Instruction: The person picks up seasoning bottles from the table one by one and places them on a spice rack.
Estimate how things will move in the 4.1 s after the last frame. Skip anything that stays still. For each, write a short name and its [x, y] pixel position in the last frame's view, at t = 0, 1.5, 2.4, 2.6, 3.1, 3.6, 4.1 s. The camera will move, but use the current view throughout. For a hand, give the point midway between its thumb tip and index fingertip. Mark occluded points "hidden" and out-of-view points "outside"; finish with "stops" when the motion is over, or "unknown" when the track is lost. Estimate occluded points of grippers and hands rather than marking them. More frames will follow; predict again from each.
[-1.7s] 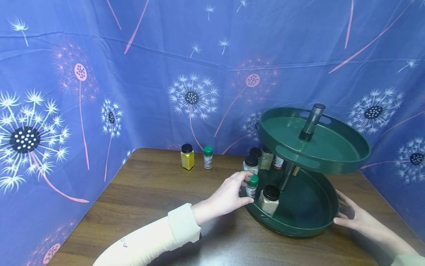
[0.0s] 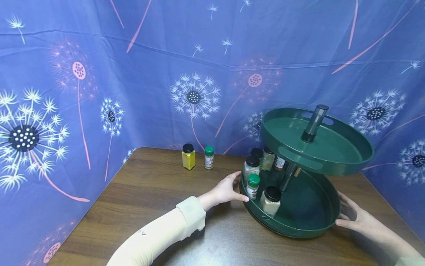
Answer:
left hand: [249, 186] [248, 180] [245, 181] [246, 184] [253, 193] [257, 197] [255, 195]

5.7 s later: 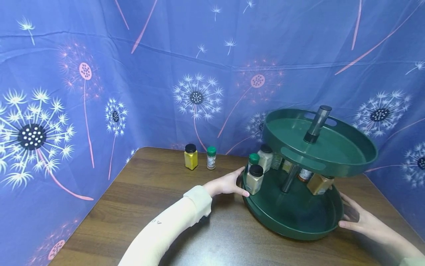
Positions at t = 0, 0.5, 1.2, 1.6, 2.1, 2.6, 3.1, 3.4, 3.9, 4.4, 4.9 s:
left hand: [253, 181] [253, 180] [251, 187] [256, 194] [257, 194] [256, 193] [254, 190] [253, 187] [251, 184] [249, 179] [250, 176]

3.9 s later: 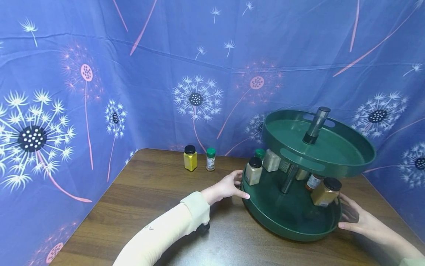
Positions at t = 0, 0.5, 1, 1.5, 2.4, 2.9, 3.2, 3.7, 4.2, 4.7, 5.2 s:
left hand: [250, 184] [249, 180] [249, 177] [249, 175] [247, 173] [235, 167] [224, 162] [203, 154] [193, 152] stops

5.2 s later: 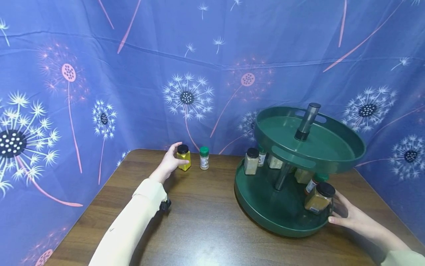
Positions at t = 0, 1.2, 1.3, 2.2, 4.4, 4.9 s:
yellow spice jar with black lid: [184, 157] [184, 157] [184, 155] [193, 146] [249, 167] [251, 173]
left hand: [188, 153] [188, 152] [188, 150] [198, 139] [257, 161] [260, 168]

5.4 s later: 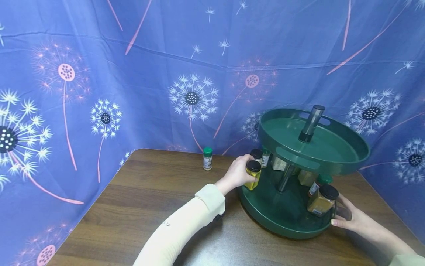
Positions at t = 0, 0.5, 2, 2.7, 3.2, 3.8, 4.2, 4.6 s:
left hand: [261, 172] [260, 171] [222, 147] [213, 150] [213, 152] [213, 152] [213, 152] [215, 149]

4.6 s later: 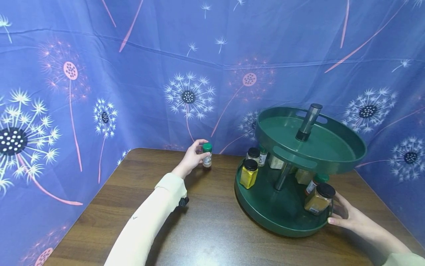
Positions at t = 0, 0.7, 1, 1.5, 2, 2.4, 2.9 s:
small seasoning bottle with green cap: [207, 155] [219, 153] [228, 160] [242, 168] [252, 182] [253, 188] [251, 189]
left hand: [213, 148] [225, 146] [236, 152] [250, 160] [261, 175] [262, 183] [259, 185]

